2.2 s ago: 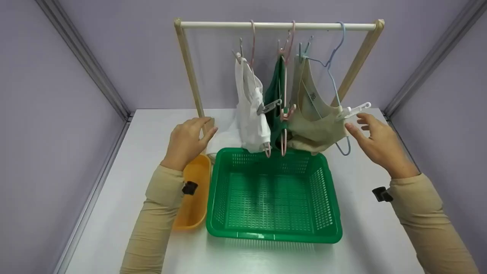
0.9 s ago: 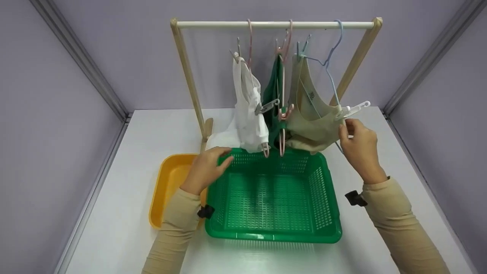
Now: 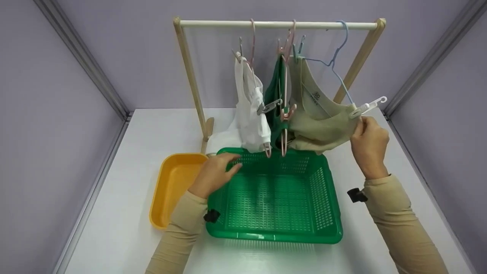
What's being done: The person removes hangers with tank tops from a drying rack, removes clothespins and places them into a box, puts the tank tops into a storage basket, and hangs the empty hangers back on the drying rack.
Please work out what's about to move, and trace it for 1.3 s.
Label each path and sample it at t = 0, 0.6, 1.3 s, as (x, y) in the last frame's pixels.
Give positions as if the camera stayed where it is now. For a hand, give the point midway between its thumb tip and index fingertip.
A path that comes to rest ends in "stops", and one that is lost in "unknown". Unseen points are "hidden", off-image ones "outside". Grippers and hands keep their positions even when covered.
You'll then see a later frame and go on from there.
white clothespin: (366, 107) (370, 106) (377, 105)
right hand: (359, 119) (363, 118) (370, 118)

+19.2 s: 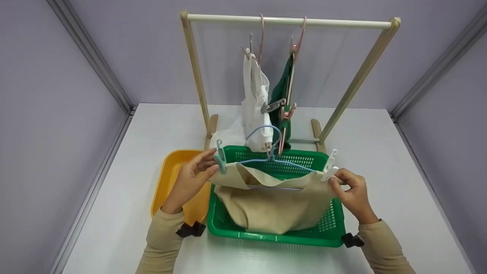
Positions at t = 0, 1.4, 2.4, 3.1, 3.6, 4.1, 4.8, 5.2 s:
teal clothespin: (221, 160) (220, 162) (219, 167) (199, 154) (192, 149) (186, 155) (191, 186) (191, 197)
left hand: (217, 157) (223, 164) (219, 166) (200, 153) (195, 149) (190, 151) (195, 181) (196, 194)

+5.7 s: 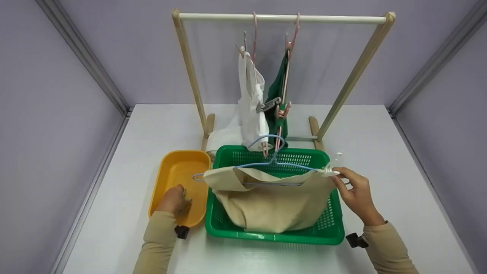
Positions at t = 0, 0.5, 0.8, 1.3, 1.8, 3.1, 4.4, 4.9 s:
beige tank top: (270, 200) (270, 200) (270, 200) (270, 200) (270, 200) (270, 200) (279, 212) (249, 191)
left hand: (188, 196) (188, 194) (190, 190) (193, 180) (191, 168) (222, 167) (296, 184) (322, 174)

